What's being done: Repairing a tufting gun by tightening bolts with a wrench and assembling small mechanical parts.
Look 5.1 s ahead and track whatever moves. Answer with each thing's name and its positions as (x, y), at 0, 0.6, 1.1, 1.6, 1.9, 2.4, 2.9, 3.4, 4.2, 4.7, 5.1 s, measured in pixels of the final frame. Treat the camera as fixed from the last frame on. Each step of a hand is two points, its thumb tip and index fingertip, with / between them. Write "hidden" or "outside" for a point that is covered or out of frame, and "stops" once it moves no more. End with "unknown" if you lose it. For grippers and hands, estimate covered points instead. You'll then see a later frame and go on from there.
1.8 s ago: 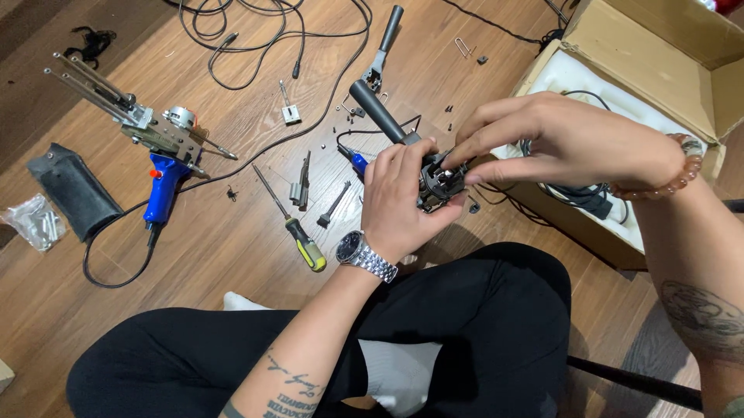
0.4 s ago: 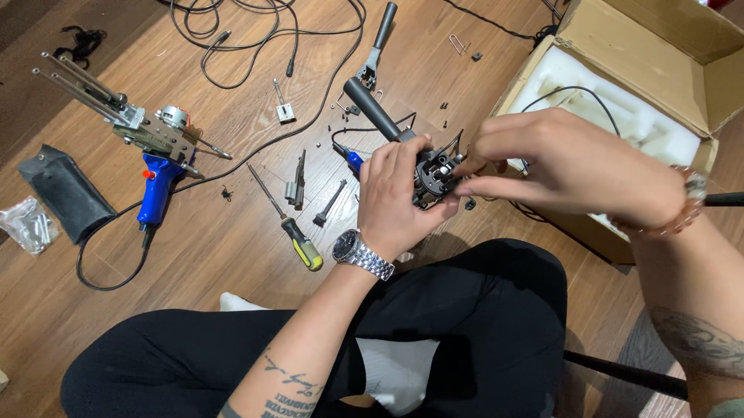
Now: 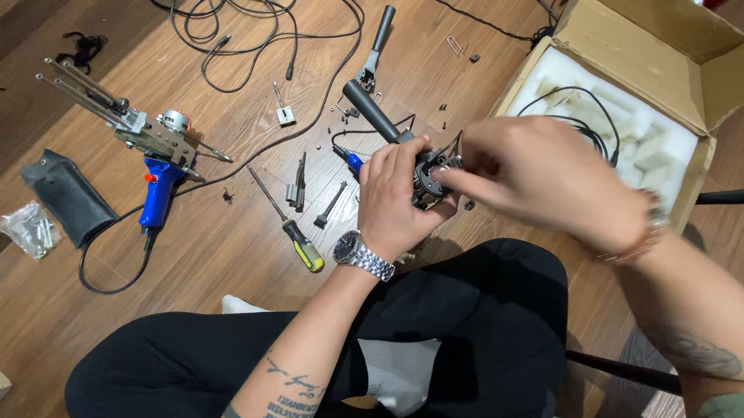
right hand: (444, 179)/(480, 177) (456, 181)/(487, 185) (471, 197)/(453, 178) (465, 201)/(429, 154) (460, 180)/(468, 166) (458, 180)/(467, 169) (469, 199)/(467, 182) (448, 170)/(478, 195) (456, 189)/(460, 179) (461, 184)/(458, 185) (457, 181)/(455, 175)

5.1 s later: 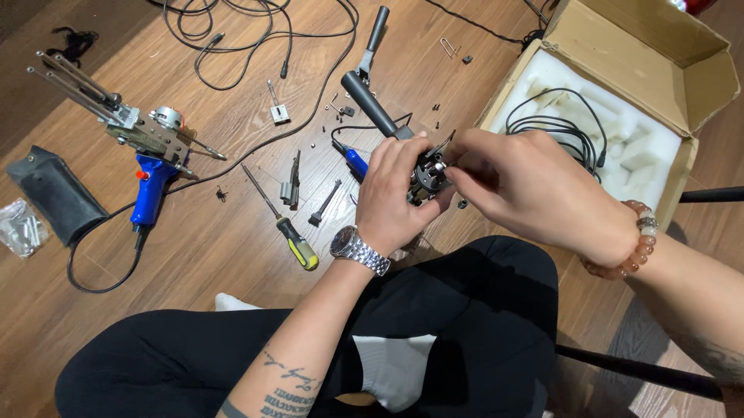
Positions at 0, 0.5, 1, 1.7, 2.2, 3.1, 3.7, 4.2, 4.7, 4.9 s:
partly disassembled tufting gun with black front handle and blue grip: (415, 170) (412, 170) (411, 169) (426, 162) (427, 159) (424, 166) (414, 177) (400, 182) stops
thin hex key: (449, 168) (451, 167) (449, 163) (522, 139) hidden hidden hidden hidden hidden hidden
small black screw: (437, 125) (437, 125) (437, 125) (437, 125) hidden hidden (484, 163) hidden hidden hidden
left hand: (450, 188)/(433, 146) (444, 184)/(434, 144) (446, 185)/(432, 143) (470, 188)/(443, 144) (449, 194)/(455, 149) (461, 193)/(448, 147) (394, 188)/(391, 128) (392, 232)/(381, 232) (408, 211)/(393, 214) (416, 207)/(401, 208)
right hand: (451, 174)/(449, 169) (447, 176)/(452, 162) (448, 174)/(456, 161) (536, 109)/(546, 113) (446, 115)/(446, 112) (475, 91)/(472, 85) (496, 172)/(491, 160) (441, 188)/(439, 174) (424, 190)/(426, 177) (422, 190)/(425, 177)

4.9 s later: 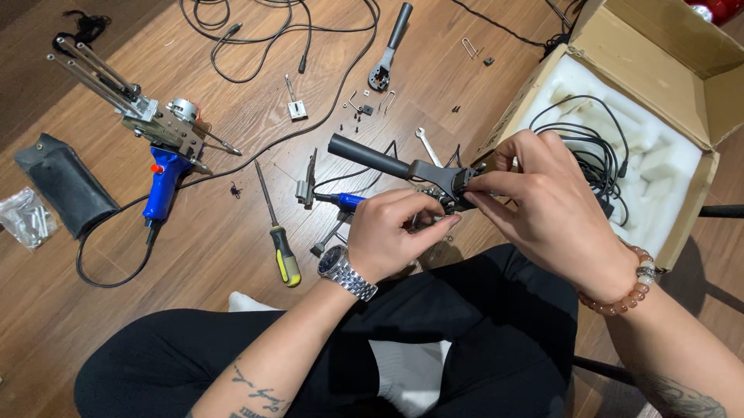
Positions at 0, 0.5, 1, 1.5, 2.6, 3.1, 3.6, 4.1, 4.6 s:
small black screw: hidden hidden (520, 163) (491, 199) (479, 181) (478, 182) (476, 183) hidden hidden
left hand: (456, 218)/(439, 218) (456, 209)/(449, 197) (465, 194)/(456, 190) (469, 201)/(455, 194) (463, 204)/(463, 196) (463, 203)/(462, 197) (465, 199)/(461, 194) (481, 192)/(479, 182) (477, 191)/(479, 178)
right hand: (464, 201)/(467, 187) (457, 205)/(466, 187) (533, 193)/(518, 159) (492, 205)/(492, 198) (486, 187)/(486, 170) (487, 187)/(486, 173) (479, 189)/(486, 182) (484, 193)/(480, 165) (483, 194)/(483, 181)

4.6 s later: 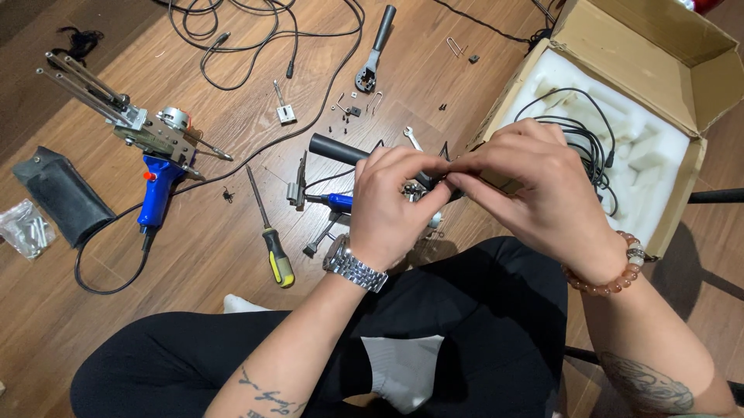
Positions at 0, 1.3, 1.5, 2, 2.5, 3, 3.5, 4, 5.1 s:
right hand: (450, 183)/(449, 170) (456, 176)/(449, 160) (450, 181)/(440, 164) (465, 203)/(449, 174) (461, 181)/(450, 166) (457, 181)/(444, 168) (464, 192)/(440, 169) (451, 192)/(441, 168) (462, 195)/(450, 176)

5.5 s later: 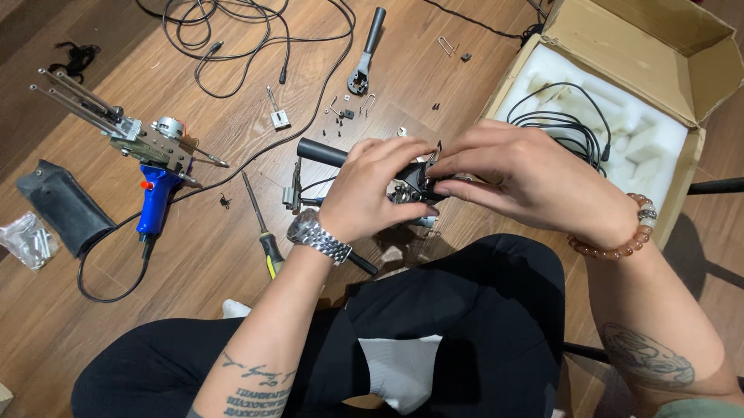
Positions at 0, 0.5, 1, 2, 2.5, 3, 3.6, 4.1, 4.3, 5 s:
partly disassembled tufting gun with black front handle and blue grip: (409, 187) (406, 184) (404, 183) (406, 183) (406, 175) (413, 170) (416, 167) (416, 170) stops
small black screw: hidden hidden hidden hidden hidden hidden hidden (475, 170) (478, 169) (454, 182)
left hand: (434, 215)/(434, 150) (438, 205)/(433, 158) (440, 202)/(432, 159) (440, 197)/(437, 154) (444, 199)/(443, 157) (443, 204)/(442, 152) (447, 201)/(445, 147) stops
right hand: (443, 195)/(429, 179) (426, 185)/(437, 178) (429, 182)/(429, 174) (429, 177)/(441, 173) (445, 167)/(444, 162) (486, 154)/(480, 145) (462, 170)/(458, 138) (489, 178)/(483, 174) (484, 174)/(488, 167) (461, 195)/(458, 180)

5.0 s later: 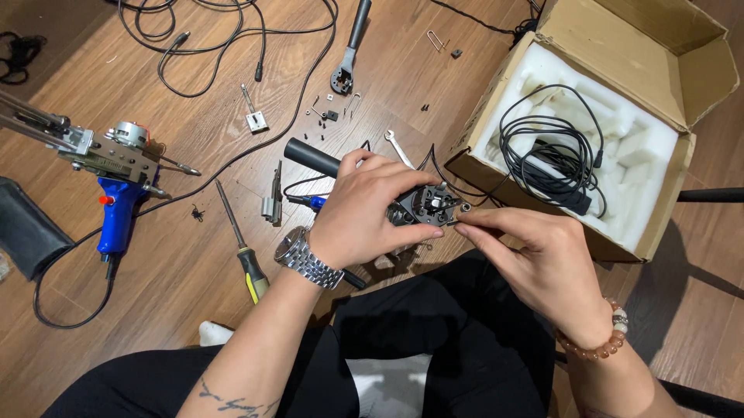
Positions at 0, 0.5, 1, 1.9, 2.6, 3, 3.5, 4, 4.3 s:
small black screw: (453, 222) (441, 215) (433, 214) (450, 219) (445, 218) (447, 220) (464, 217) (432, 221) (430, 222)
left hand: (445, 237)/(438, 187) (441, 236)/(433, 187) (440, 237)/(434, 188) (435, 235)/(431, 183) (431, 234)/(432, 182) (432, 233)/(430, 181) (437, 235)/(436, 179) (430, 234)/(429, 180) (429, 235)/(430, 182)
right hand: (461, 238)/(458, 219) (451, 235)/(451, 216) (468, 233)/(439, 218) (451, 228)/(456, 222) (449, 222)/(458, 229) (452, 227)/(452, 225) (476, 227)/(471, 220) (435, 227)/(432, 222) (434, 226)/(430, 223)

